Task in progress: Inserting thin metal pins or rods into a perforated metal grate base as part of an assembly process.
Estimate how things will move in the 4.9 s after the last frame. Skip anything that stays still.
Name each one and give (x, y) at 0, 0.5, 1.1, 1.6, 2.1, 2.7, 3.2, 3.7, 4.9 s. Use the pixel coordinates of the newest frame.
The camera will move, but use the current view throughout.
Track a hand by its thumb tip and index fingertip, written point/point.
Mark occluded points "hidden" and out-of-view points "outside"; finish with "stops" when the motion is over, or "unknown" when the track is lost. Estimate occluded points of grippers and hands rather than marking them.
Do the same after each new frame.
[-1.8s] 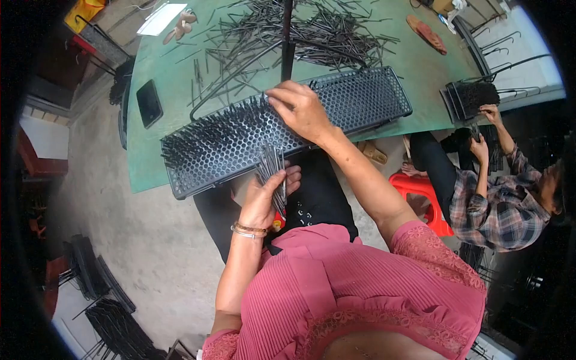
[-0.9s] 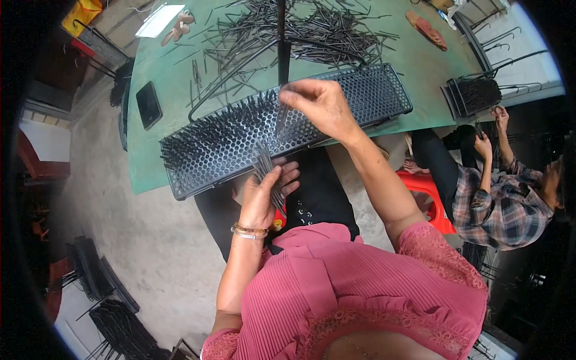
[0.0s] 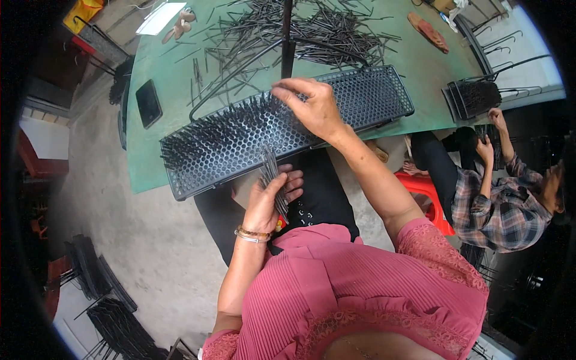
right hand: (280, 91)/(281, 83) (275, 97)/(275, 89) (276, 97)/(273, 91) (272, 104)/(268, 92) (278, 99)/(277, 88) (272, 101)/(270, 95) (275, 99)/(274, 91) (275, 99)/(274, 89) (273, 145)/(276, 139)

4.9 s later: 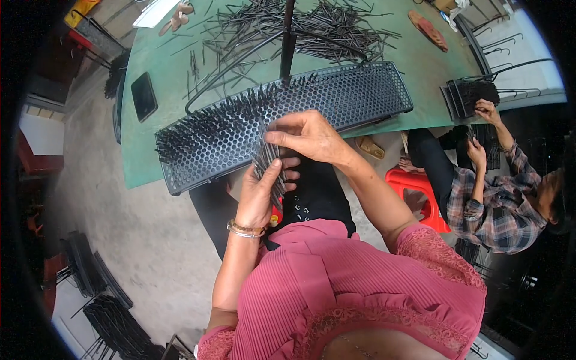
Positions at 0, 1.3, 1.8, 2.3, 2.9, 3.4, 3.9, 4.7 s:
bundle of thin metal pins: (269, 167) (275, 167) (275, 169) (274, 171) (272, 170) (281, 161) (284, 151) hidden
right hand: (271, 138)/(274, 132) (279, 90)/(278, 83) (278, 96)/(279, 87) (270, 99)/(271, 93) (276, 112)/(280, 102) (288, 119)/(285, 119) (308, 62)/(309, 59) (291, 73)/(290, 64)

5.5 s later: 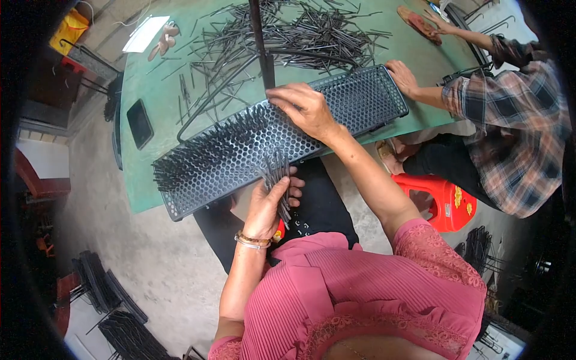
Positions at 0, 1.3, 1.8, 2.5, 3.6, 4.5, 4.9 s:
bundle of thin metal pins: (278, 180) (276, 183) (276, 182) (275, 186) (273, 187) (278, 194) (277, 195)
right hand: (276, 103)/(271, 91) (276, 126)/(276, 115) (282, 127)/(280, 129) (272, 93)/(271, 89) (265, 112)/(262, 100) (285, 98)/(284, 91) (270, 107)/(270, 96)

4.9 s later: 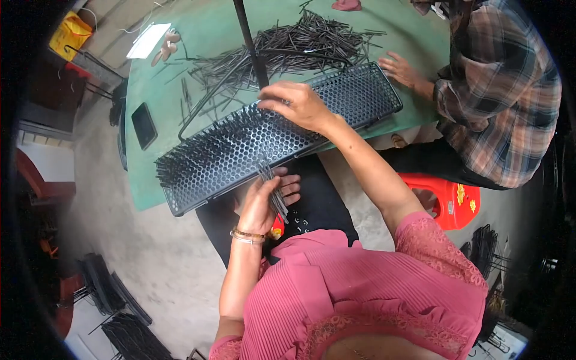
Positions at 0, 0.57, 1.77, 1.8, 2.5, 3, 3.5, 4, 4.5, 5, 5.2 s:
bundle of thin metal pins: (274, 189) (270, 191) (271, 181) (270, 181) (271, 191) (271, 195) (266, 201) (256, 210) (232, 226) (211, 243) (210, 240)
left hand: (277, 178)/(284, 170) (256, 171)/(275, 164) (275, 174)/(283, 168) (275, 174)/(283, 169) (271, 176)/(281, 169) (270, 180)/(278, 174) (266, 187)/(276, 179) (255, 194)/(264, 186) (230, 214)/(242, 204) (198, 225)/(209, 216) (202, 227)/(210, 217)
right hand: (264, 104)/(265, 93) (279, 139)/(273, 133) (277, 162)/(279, 161) (277, 162)/(279, 160) (267, 93)/(266, 88) (267, 104)/(265, 95) (265, 112)/(258, 100) (268, 111)/(261, 102) (224, 203)/(227, 202) (162, 172)/(166, 167) (155, 175)/(156, 168)

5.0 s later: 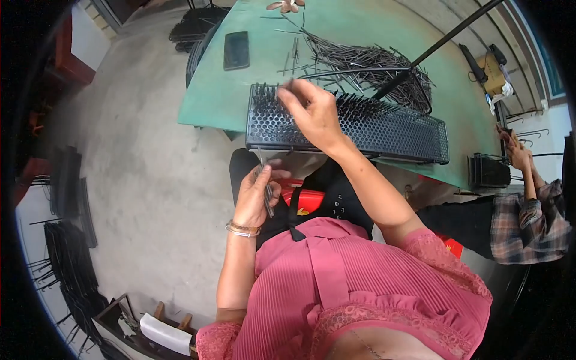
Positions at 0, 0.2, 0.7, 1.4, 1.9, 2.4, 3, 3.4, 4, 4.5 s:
left hand: (268, 165)/(279, 163) (268, 170)/(278, 165) (269, 174)/(280, 168) (277, 174)/(285, 169) (275, 170)/(288, 165) (271, 170)/(284, 165) (272, 170)/(282, 163) (273, 169)/(283, 163) (257, 172)/(264, 164) (272, 169)/(281, 164)
right hand: (284, 94)/(286, 93) (269, 92)/(274, 87) (261, 108)/(264, 101) (257, 109)/(259, 101) (264, 104)/(263, 81) (264, 113)/(263, 101) (270, 95)/(269, 84) (264, 94)/(265, 86) (250, 116)/(254, 115) (268, 128)/(260, 109)

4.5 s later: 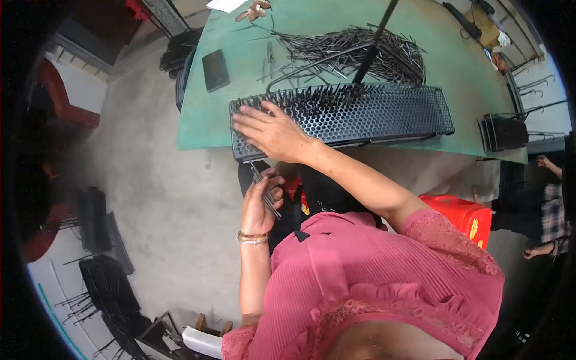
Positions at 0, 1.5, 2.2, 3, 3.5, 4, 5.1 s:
bundle of thin metal pins: (265, 191) (268, 183) (271, 188) (276, 184) (280, 187) (273, 181) hidden
left hand: (264, 178)/(273, 171) (270, 167)/(285, 165) (270, 172)/(286, 171) (276, 171)/(291, 163) (276, 179)/(292, 166) (277, 179)/(289, 169) (277, 173)/(285, 164)
right hand: (250, 141)/(238, 125) (277, 108)/(276, 99) (255, 126)/(255, 117) (258, 114)/(255, 99) (259, 123)/(256, 114) (254, 123)/(252, 115) (271, 105)/(272, 98)

